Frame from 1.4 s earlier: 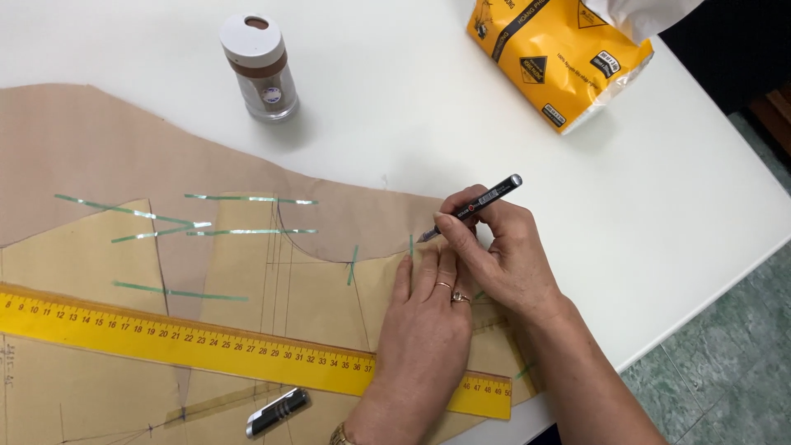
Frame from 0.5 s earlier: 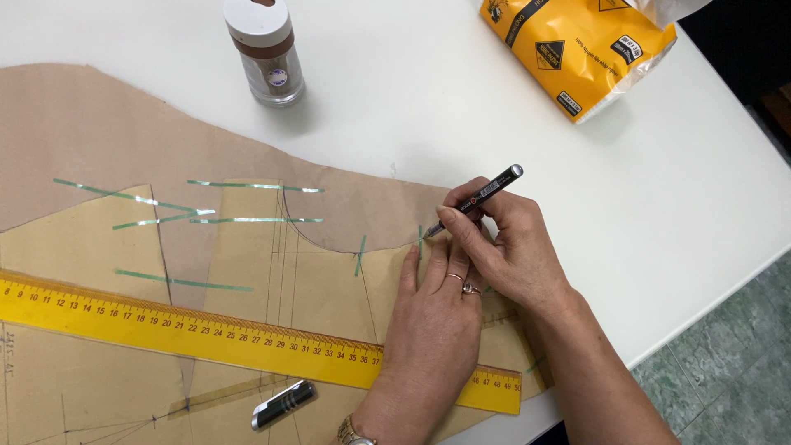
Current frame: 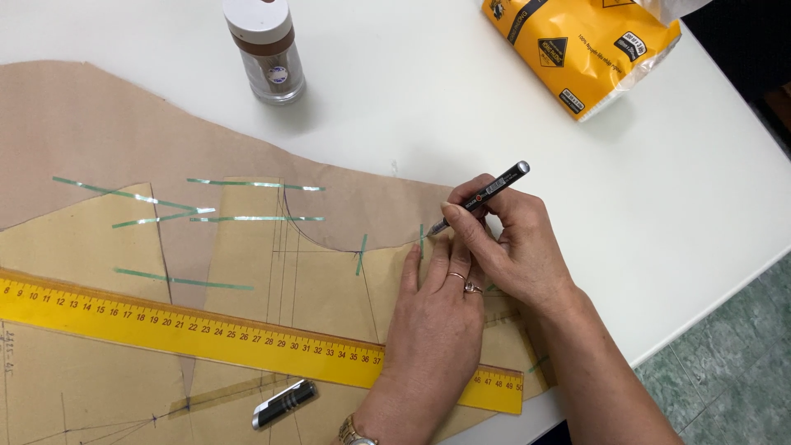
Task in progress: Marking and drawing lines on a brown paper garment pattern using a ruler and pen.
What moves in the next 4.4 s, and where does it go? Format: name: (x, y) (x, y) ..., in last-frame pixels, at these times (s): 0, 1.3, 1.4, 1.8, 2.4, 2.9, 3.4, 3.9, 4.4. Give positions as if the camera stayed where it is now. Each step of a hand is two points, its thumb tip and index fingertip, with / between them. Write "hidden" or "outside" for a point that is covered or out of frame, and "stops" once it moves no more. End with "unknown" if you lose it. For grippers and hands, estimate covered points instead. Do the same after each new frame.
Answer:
black pen: (480, 198) (488, 195) (483, 197) (488, 195) (516, 184) (525, 181) (556, 202) (551, 213) (548, 213)
left hand: (476, 305)/(478, 268) (472, 305)/(480, 247) (473, 304)/(481, 257) (471, 308)/(479, 248) (468, 300)/(476, 239) stops
right hand: (449, 207)/(448, 218) (459, 202)/(457, 214) (454, 205)/(450, 218) (459, 204)/(457, 213) (486, 190)/(484, 204) (492, 187)/(492, 200) (525, 199)/(516, 190) (518, 216)/(510, 211) (514, 213)/(504, 210)

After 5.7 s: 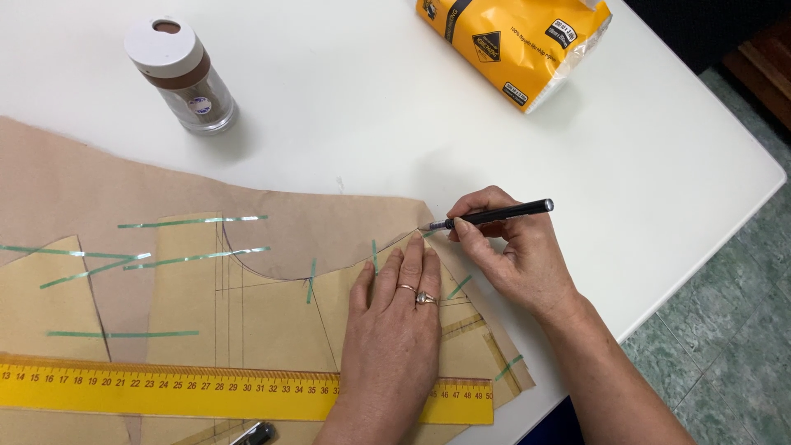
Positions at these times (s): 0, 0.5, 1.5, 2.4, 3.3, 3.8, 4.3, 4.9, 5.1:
black pen: (489, 216) (490, 217) (500, 224) (511, 238) (502, 236) (523, 251) (517, 251) (528, 257) (535, 259)
left hand: (420, 313)/(431, 250) (420, 314)/(431, 251) (421, 315)/(433, 259) (417, 317)/(436, 263) (423, 327)/(451, 286) stops
right hand: (457, 222)/(448, 218) (461, 222)/(451, 222) (465, 229)/(456, 228) (478, 243)/(467, 245) (469, 240)/(459, 234) (491, 259)/(480, 260) (484, 256)/(472, 253) (503, 268)/(486, 273) (504, 265)/(493, 271)

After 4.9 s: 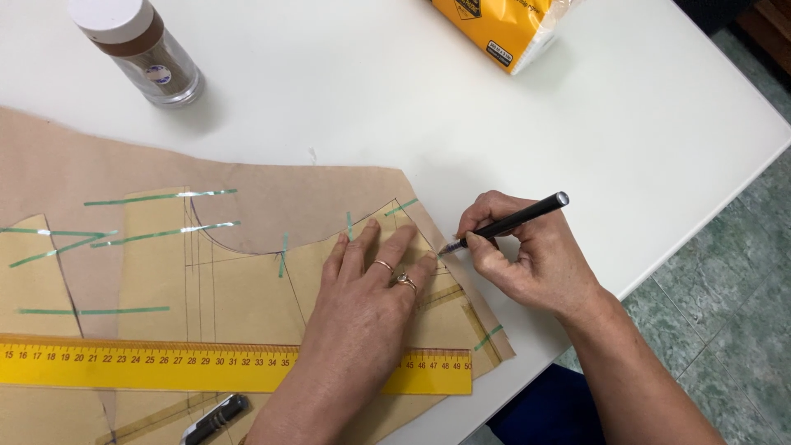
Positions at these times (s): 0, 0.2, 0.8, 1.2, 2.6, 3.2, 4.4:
black pen: (504, 224) (511, 225) (522, 244) (520, 244) (527, 254) (531, 254) (539, 256)
left hand: (398, 298)/(429, 259) (395, 300)/(430, 258) (405, 301)/(432, 271) (408, 302)/(436, 275) (430, 310)/(436, 280) (429, 313)/(444, 288) (426, 318)/(445, 287)
right hand: (478, 236)/(461, 242) (478, 232)/(468, 240) (485, 252)/(475, 250) (481, 251)/(470, 250) (489, 261)/(479, 258) (491, 261)/(481, 259) (502, 266)/(490, 266)

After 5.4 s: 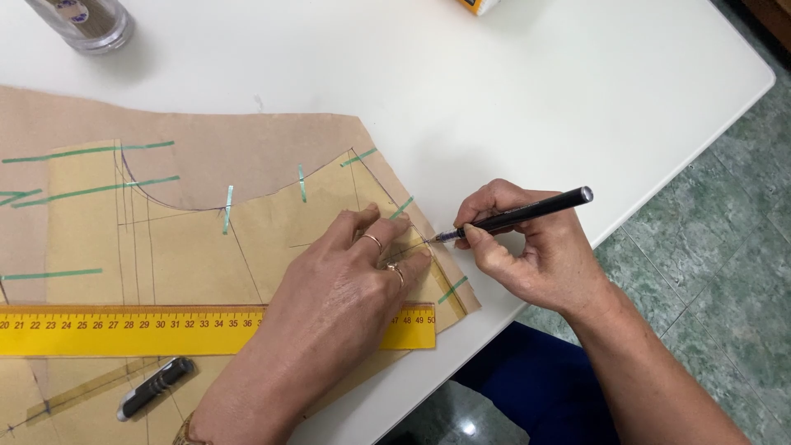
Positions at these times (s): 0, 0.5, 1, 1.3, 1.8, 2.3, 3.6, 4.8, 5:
black pen: (512, 216) (514, 222) (513, 221) (513, 223) (515, 228) (520, 230) (520, 237) (533, 229) (523, 179)
left hand: (395, 281)/(415, 257) (396, 286)/(416, 259) (431, 296)/(416, 292) (425, 296)/(416, 291) (413, 296)/(426, 279) (406, 302)/(422, 285) (434, 320)/(431, 300) (440, 338)/(444, 303) (436, 354)/(448, 309)
right hand: (470, 228)/(461, 229) (475, 238)/(463, 244) (475, 239)/(463, 244) (481, 243)/(465, 248) (480, 250)/(469, 255) (479, 249)/(469, 253) (480, 256)/(472, 261) (489, 249)/(485, 254) (474, 190)/(474, 198)

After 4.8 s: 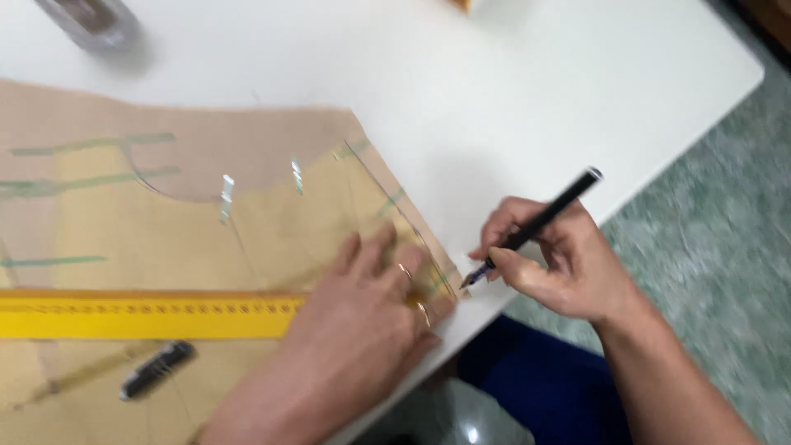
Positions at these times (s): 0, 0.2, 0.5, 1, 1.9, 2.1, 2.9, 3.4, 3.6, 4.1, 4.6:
black pen: (533, 229) (523, 181) (451, 142) (341, 80) outside outside (2, 85) (6, 85) (16, 80) (36, 68) (43, 61)
left hand: (443, 334)/(447, 301) (439, 350)/(451, 306) (438, 346)/(446, 313) (316, 285)/(324, 285) (121, 209)/(114, 176) (133, 220)/(112, 167) (134, 213)/(108, 163) (133, 215)/(109, 164) (139, 214)/(117, 165) (145, 224)/(124, 163) (139, 221)/(119, 159)
right hand: (490, 247)/(486, 253) (476, 191)/(476, 199) (402, 150)/(402, 155) (288, 87)/(291, 96) outside outside outside outside outside/(9, 120) (29, 106)/(35, 114) (49, 103)/(48, 111)

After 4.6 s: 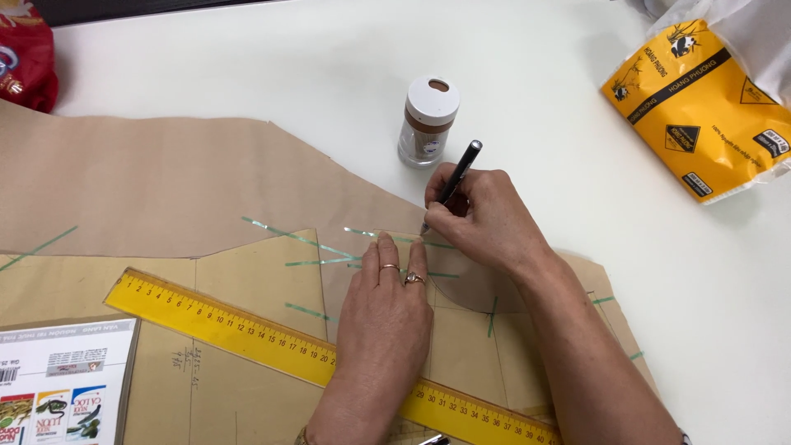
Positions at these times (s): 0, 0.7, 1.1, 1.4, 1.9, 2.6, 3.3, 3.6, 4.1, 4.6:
black pen: (451, 185) (447, 185) (444, 186) (486, 197) (484, 210) (484, 209) (484, 206) (498, 212) (492, 237) (489, 236)
right hand: (438, 212)/(435, 217) (434, 215)/(429, 217) (407, 198)/(405, 196) (460, 206)/(458, 210) (464, 218)/(459, 222) (466, 220)/(460, 221) (465, 215)/(459, 218) (473, 217)/(466, 220) (469, 239)/(458, 242) (468, 241)/(457, 239)

